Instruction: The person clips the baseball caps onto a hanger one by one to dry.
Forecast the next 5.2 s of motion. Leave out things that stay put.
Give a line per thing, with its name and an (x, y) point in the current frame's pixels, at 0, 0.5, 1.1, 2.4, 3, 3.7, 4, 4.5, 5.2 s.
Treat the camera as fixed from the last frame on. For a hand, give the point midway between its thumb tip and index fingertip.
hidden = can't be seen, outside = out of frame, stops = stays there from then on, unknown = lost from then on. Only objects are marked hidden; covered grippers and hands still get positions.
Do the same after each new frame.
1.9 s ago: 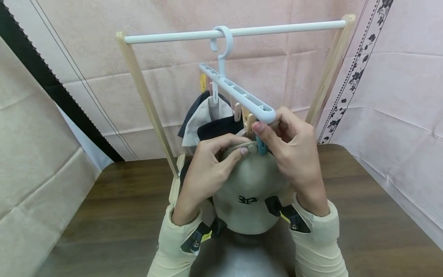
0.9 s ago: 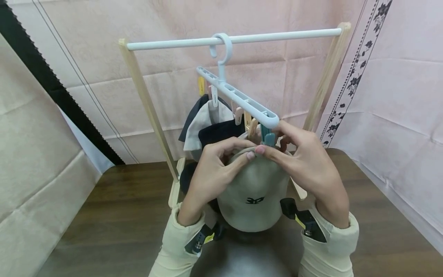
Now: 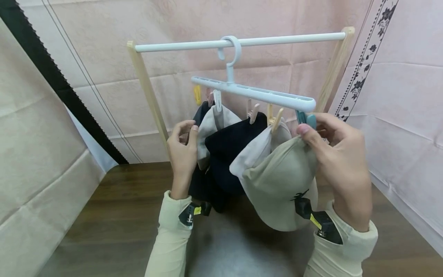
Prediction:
light blue clip hanger: (248, 92) (253, 90) (242, 90) (236, 87) (238, 89) (241, 91) (244, 92) (253, 91) (278, 91)
khaki baseball cap: (282, 183) (301, 176) (291, 169) (292, 124) (286, 115) stops
navy Colorado baseball cap: (201, 119) (203, 128) (196, 129) (209, 140) (217, 145) (238, 150) (240, 149) (256, 168) (270, 171)
black baseball cap with small white logo: (204, 189) (204, 189) (204, 189) (204, 189) (204, 189) (204, 189) (204, 189) (204, 189) (199, 181)
left hand: (195, 125) (197, 128) (195, 139) (218, 151) (230, 161) (263, 173) (270, 174) (232, 147) (240, 173)
right hand: (297, 125) (319, 112) (310, 115) (288, 119) (236, 134) (250, 137) (255, 142) (273, 133) (303, 132)

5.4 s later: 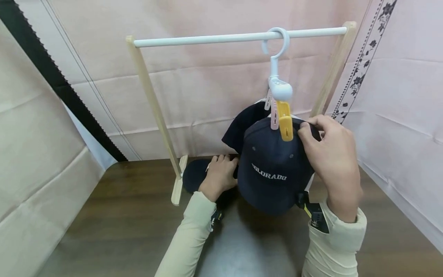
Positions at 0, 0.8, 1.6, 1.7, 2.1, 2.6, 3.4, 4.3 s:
light blue clip hanger: (279, 87) (269, 88) (262, 84) (262, 83) (262, 84) (255, 82) stops
navy Colorado baseball cap: (273, 166) (271, 165) (262, 164) (262, 165) (260, 165) (252, 130) stops
black baseball cap with small white logo: (202, 178) (217, 176) (212, 173) (212, 174) (217, 179) (221, 179) (230, 184) (235, 188)
left hand: (239, 169) (219, 161) (198, 150) (199, 149) (202, 147) (205, 144) (206, 138) (217, 145)
right hand: (303, 125) (294, 125) (284, 126) (283, 125) (268, 131) (231, 162) (224, 164) (242, 157)

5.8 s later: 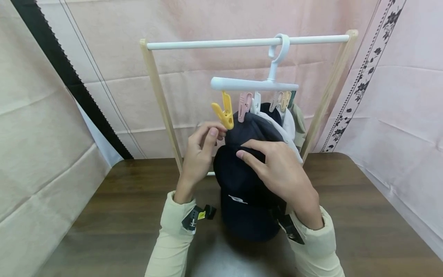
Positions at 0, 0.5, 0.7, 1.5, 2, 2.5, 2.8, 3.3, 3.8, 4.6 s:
light blue clip hanger: (258, 85) (258, 85) (259, 86) (261, 91) (263, 91) (264, 91) (264, 92) (264, 92) (263, 91) (245, 88)
black baseball cap with small white logo: (246, 192) (250, 191) (251, 191) (255, 186) (258, 190) (256, 186) (255, 186) (255, 186) (245, 184) (213, 171)
left hand: (221, 128) (223, 100) (229, 99) (230, 119) (234, 121) (236, 122) (237, 124) (237, 125) (236, 128) (192, 118)
right hand: (237, 152) (239, 151) (241, 151) (249, 150) (254, 153) (248, 151) (249, 149) (249, 148) (242, 146) (283, 124)

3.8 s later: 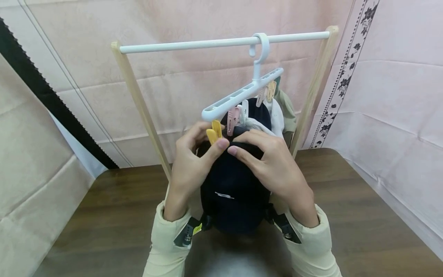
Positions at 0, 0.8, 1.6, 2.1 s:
light blue clip hanger: (246, 91) (229, 89) (220, 88) hidden
black baseball cap with small white logo: (234, 189) (201, 177) (182, 167) hidden
left hand: (221, 131) (174, 122) (150, 119) unknown
right hand: (229, 149) (270, 123) (277, 118) unknown

